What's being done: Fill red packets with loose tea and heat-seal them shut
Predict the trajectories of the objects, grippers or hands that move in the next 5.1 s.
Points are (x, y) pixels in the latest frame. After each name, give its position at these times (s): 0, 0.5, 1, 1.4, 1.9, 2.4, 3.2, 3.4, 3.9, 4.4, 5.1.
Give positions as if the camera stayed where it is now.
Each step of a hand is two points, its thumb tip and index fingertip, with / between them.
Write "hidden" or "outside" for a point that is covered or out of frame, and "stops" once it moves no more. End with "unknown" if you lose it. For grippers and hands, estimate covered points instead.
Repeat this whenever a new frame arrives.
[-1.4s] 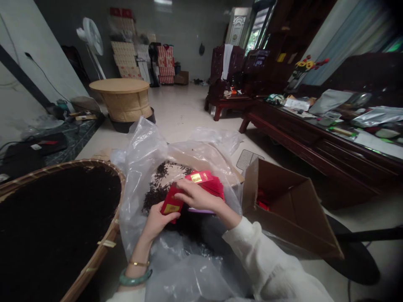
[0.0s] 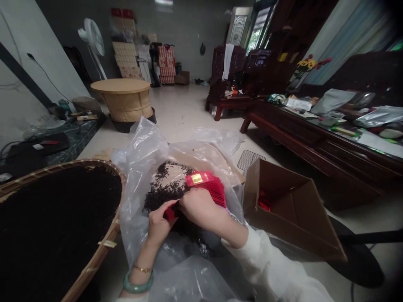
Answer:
red tea packet with gold label: (170, 213) (174, 215) (180, 226) (174, 220) (171, 213) (174, 216) (169, 217) (169, 217) (169, 212) (171, 217) (176, 211)
left hand: (176, 212)/(178, 202) (185, 213)/(178, 206) (177, 203)/(178, 203) (169, 199)/(167, 201) (180, 213)/(176, 202) (170, 213)/(176, 200) (175, 213)/(172, 198) (176, 213)/(173, 198) (176, 211)/(170, 196) (180, 216)/(171, 197) (184, 216)/(174, 196)
right hand: (184, 206)/(186, 209) (169, 207)/(175, 207) (173, 201)/(181, 208) (173, 200)/(178, 202) (179, 204)/(179, 206) (178, 220)/(182, 212) (178, 212)/(180, 212) (178, 212)/(178, 211) (178, 188)/(176, 186) (172, 231)/(169, 221) (177, 215)/(180, 212)

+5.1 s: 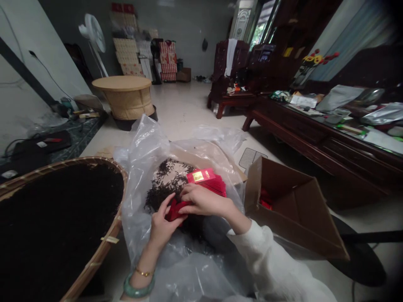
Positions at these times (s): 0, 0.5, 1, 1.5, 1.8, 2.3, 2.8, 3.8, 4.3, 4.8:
red tea packet with gold label: (177, 209) (177, 216) (171, 211) (174, 214) (180, 223) (178, 227) (178, 226) (177, 231) stops
purple heat sealer: (219, 206) (219, 206) (202, 202) (205, 195) (186, 202) (185, 204) (187, 203) (186, 206) (186, 206) (188, 201)
left hand: (185, 214)/(175, 194) (176, 197)/(175, 202) (181, 201)/(175, 197) (184, 206)/(179, 201) (191, 216)/(187, 211) (191, 216)/(186, 210) (191, 217)/(185, 212) (182, 203)/(180, 201) (181, 203)/(180, 201) (187, 209)/(180, 195)
right hand: (178, 213)/(181, 210) (178, 199)/(179, 198) (195, 206)/(193, 193) (202, 203)/(200, 190) (185, 207)/(183, 202) (184, 209)/(182, 201) (186, 206)/(182, 201) (183, 211)/(181, 207) (183, 211)/(181, 206) (185, 204)/(183, 200)

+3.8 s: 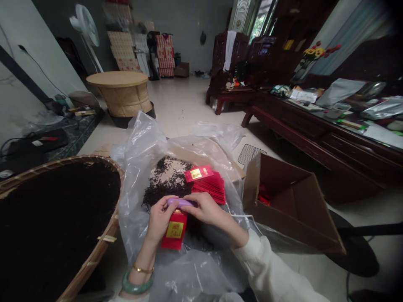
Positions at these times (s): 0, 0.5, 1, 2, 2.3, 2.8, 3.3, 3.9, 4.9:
red tea packet with gold label: (174, 229) (175, 229) (175, 227) (178, 224) (273, 169) (243, 171) (266, 170) (296, 170) hidden
red tea packet with gold label: (199, 174) (199, 174) (199, 174) (199, 174) (199, 174) (199, 174) (199, 174) (199, 174) (179, 204)
purple heat sealer: (183, 204) (184, 204) (185, 199) (203, 198) stops
left hand: (179, 201)/(178, 199) (179, 201)/(178, 199) (184, 206)/(178, 193) (174, 197)/(174, 199) (158, 192)/(160, 187) (168, 196)/(166, 193) (172, 196)/(170, 193) (169, 196)/(167, 194) (175, 204)/(177, 204)
right hand: (180, 209)/(179, 204) (180, 209)/(179, 204) (182, 202)/(181, 198) (180, 201)/(182, 202) (259, 177)/(238, 173) (219, 169)/(218, 164) (239, 172)/(235, 171) (295, 164)/(292, 160) (186, 192)/(179, 178)

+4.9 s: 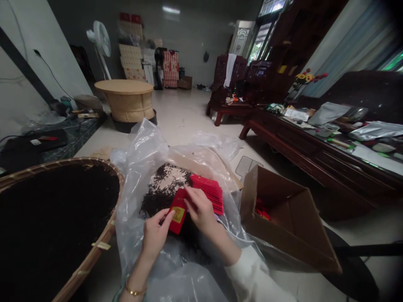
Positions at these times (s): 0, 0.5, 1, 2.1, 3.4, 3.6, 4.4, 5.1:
red tea packet with gold label: (178, 211) (178, 216) (169, 212) (179, 220) (161, 212) (159, 211) (164, 203) (164, 206)
left hand: (174, 211)/(176, 211) (173, 213)/(175, 213) (163, 203)/(168, 201) (173, 224)/(180, 207) (163, 214)/(156, 201) (162, 214)/(155, 200) (168, 206)/(163, 192) (169, 208)/(164, 194)
right hand: (187, 199)/(180, 185) (184, 200)/(180, 205) unknown

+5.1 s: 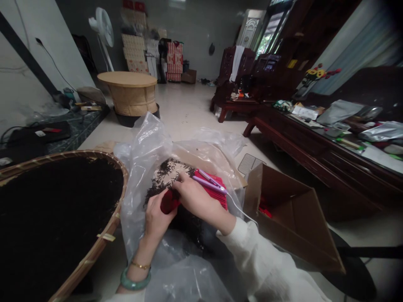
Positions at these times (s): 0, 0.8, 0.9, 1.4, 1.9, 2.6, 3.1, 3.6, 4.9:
red tea packet with gold label: (169, 201) (165, 203) (165, 204) (163, 207) (166, 205) (164, 202) (171, 201) (174, 204) (173, 209)
left hand: (173, 203)/(169, 189) (172, 202)/(164, 192) (172, 202)/(164, 192) (171, 207)/(162, 195) (172, 203)/(163, 191) (168, 206)/(163, 191) (175, 207)/(170, 194) (183, 211)/(181, 203) (179, 212)/(175, 205)
right hand: (182, 193)/(175, 194) (166, 203)/(170, 203) (169, 200)/(169, 200) (181, 207)/(175, 197) (182, 196)/(177, 190) (165, 210)/(169, 205) (174, 195)/(179, 200) (175, 203)/(177, 204) (189, 183)/(188, 174)

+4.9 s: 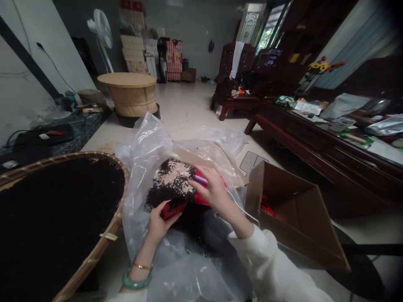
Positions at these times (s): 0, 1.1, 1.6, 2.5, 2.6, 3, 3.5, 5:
red tea packet with gold label: (173, 209) (178, 223) (177, 222) (177, 221) (178, 223) stops
purple heat sealer: (205, 180) (211, 181) (211, 181) (191, 194) (186, 202) stops
left hand: (180, 212)/(175, 205) (180, 203)/(182, 202) (186, 210)/(181, 204) (187, 211)/(182, 206) (188, 213)/(183, 206) (186, 211)/(182, 203) (180, 202)/(181, 200) (180, 201)/(179, 199)
right hand: (188, 182)/(187, 174) (177, 202)/(180, 205) (178, 201)/(180, 204) (191, 205)/(188, 190) (187, 214)/(185, 201) (186, 213)/(184, 208) (181, 209)/(183, 209) (182, 208)/(186, 210)

